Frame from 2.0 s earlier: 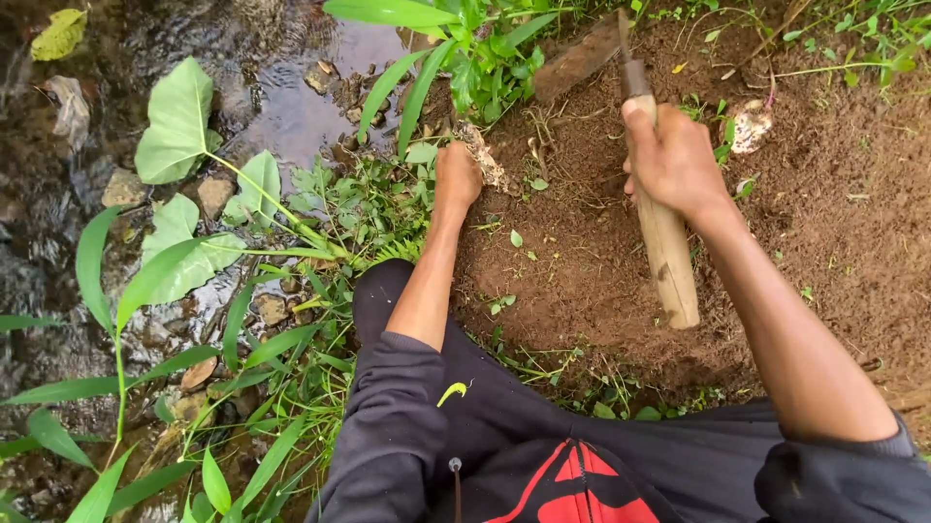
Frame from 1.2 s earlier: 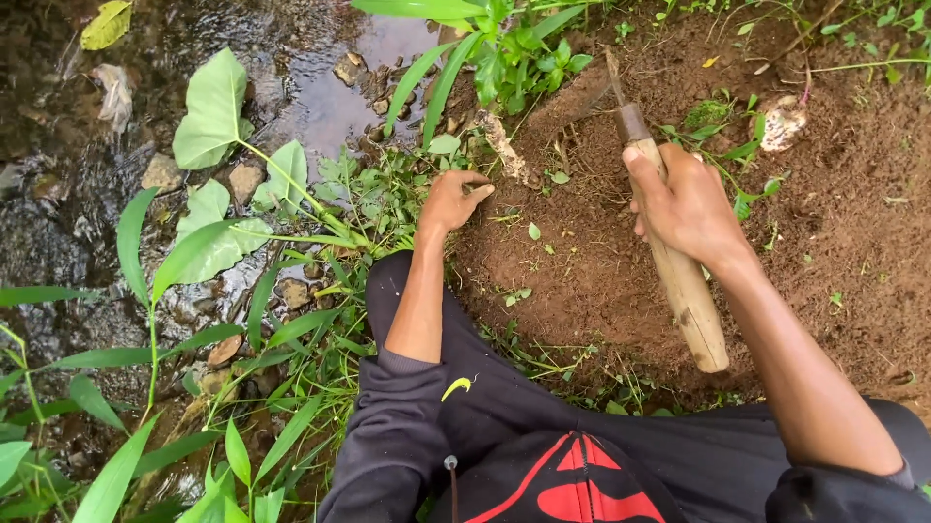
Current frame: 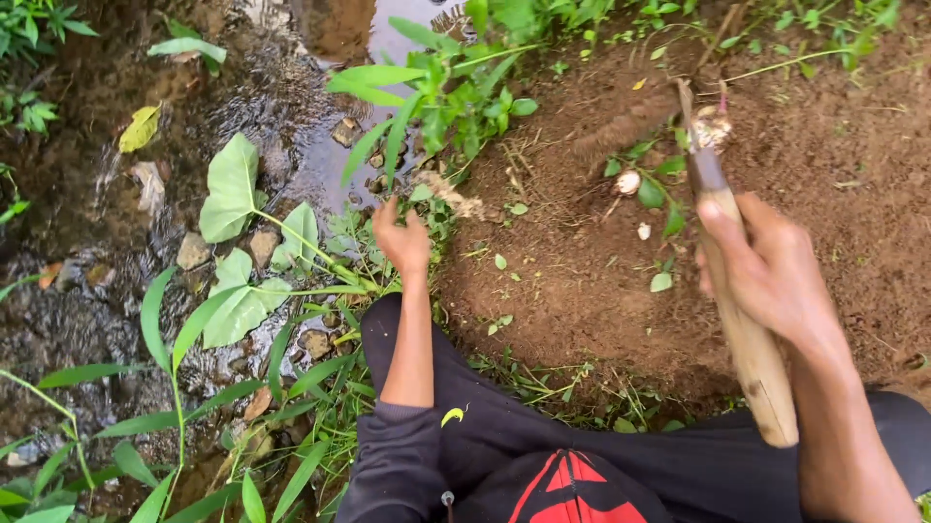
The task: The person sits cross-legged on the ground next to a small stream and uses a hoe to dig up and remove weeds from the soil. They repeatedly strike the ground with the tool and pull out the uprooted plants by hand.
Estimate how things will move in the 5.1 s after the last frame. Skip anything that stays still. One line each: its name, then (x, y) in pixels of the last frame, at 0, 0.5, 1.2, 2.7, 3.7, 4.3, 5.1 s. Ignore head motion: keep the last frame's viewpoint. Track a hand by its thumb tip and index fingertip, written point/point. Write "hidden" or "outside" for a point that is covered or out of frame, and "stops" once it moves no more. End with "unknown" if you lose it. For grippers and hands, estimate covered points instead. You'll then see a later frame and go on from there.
hoe with wooden handle: (720, 225) (817, 192) (845, 182) (620, 73) (589, 40) (555, 106) (538, 85)
tall leafy weed clump: (458, 94) (458, 94) (458, 94) (460, 72) (424, 99) (478, 99) (417, 107)
left hand: (411, 214)/(394, 196) (417, 166)/(372, 176) (431, 191)/(428, 199) (538, 76)/(526, 82) (512, 61)/(475, 16) (455, 151)/(457, 157) (483, 82)/(495, 43)
right hand: (703, 208)/(711, 243) (799, 165)/(791, 203) (832, 141)/(808, 189) (580, 106)/(576, 142) (569, 65)/(569, 97) (543, 147)/(543, 174) (536, 115)/(531, 135)

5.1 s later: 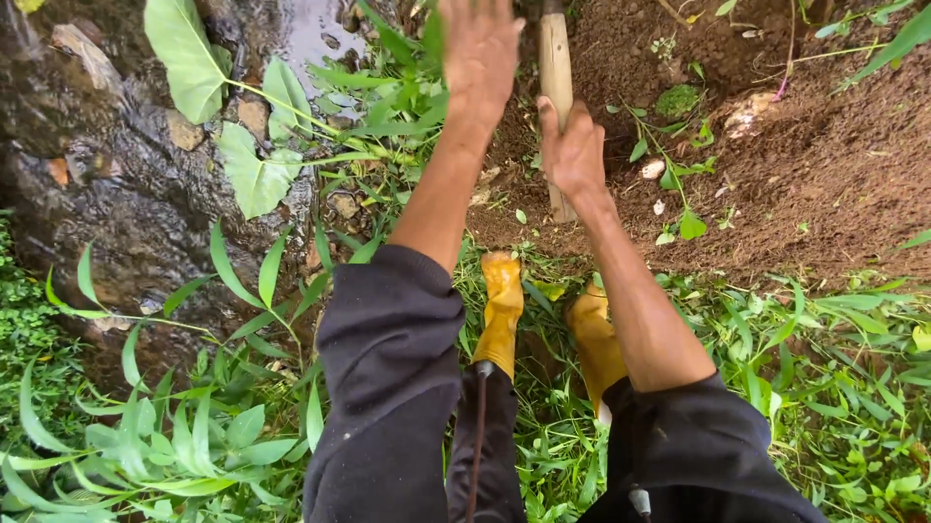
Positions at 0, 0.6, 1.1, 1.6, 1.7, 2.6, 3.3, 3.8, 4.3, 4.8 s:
hoe with wooden handle: (554, 55) (553, 71) (565, 73) (569, 84) (572, 99) (587, 204) (616, 224) (739, 246) (771, 206) (700, 242)
tall leafy weed clump: (415, 80) (475, 55) (491, 51) (495, 80) (495, 72) (433, 114) (407, 111) (394, 113) stops
small broad-leaved weed sprig: (669, 174) (669, 174) (669, 174) (669, 174) (669, 174) (669, 174) (669, 174) (669, 174) (665, 170) (490, 113)
left hand: (487, 39)/outside (494, 69)/(501, 100) (505, 93)/(512, 97) (531, 124)/(536, 132) (536, 123)/(529, 123) (382, 99)/(410, 150) (495, 201)/(488, 180) (617, 228)/(609, 212) (645, 116)/(646, 130) (411, 130)/(434, 104)
right hand: (551, 106)/(546, 120) (552, 124)/(550, 137) (560, 138)/(556, 146) (572, 143)/(567, 161) (573, 165)/(569, 179) (588, 253)/(586, 274) (605, 276)/(593, 288) (709, 316)/(682, 320) (740, 269)/(718, 278) (678, 310)/(650, 314)

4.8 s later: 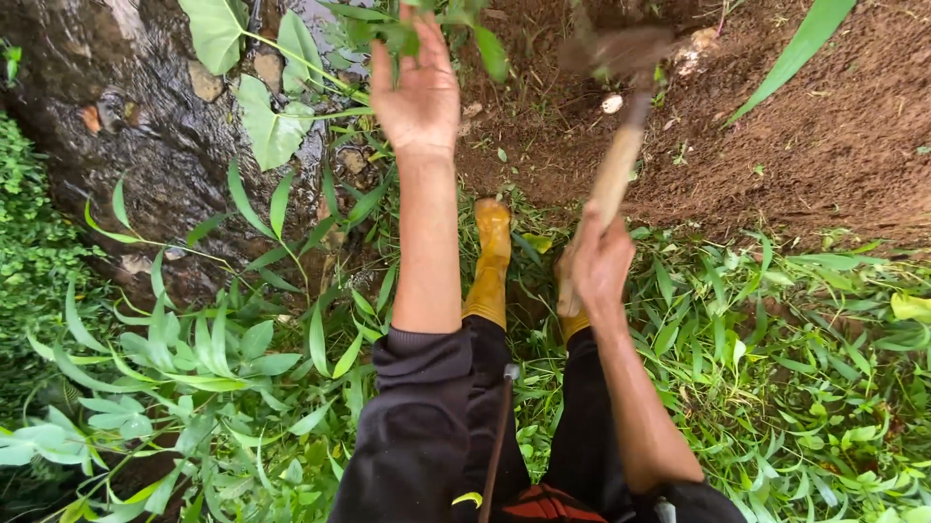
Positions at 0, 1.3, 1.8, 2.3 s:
hoe with wooden handle: (621, 153) (568, 178) (566, 172) (507, 217)
thin dry twig: hidden (491, 104) (476, 141) hidden
left hand: (377, 42)/(398, 20) (501, 143)/(495, 141) (490, 175)/(489, 171) (384, 231)/(366, 222)
right hand: (598, 210)/(581, 220) (551, 224)/(548, 241) (544, 220)/(552, 240) (489, 257)/(497, 277)

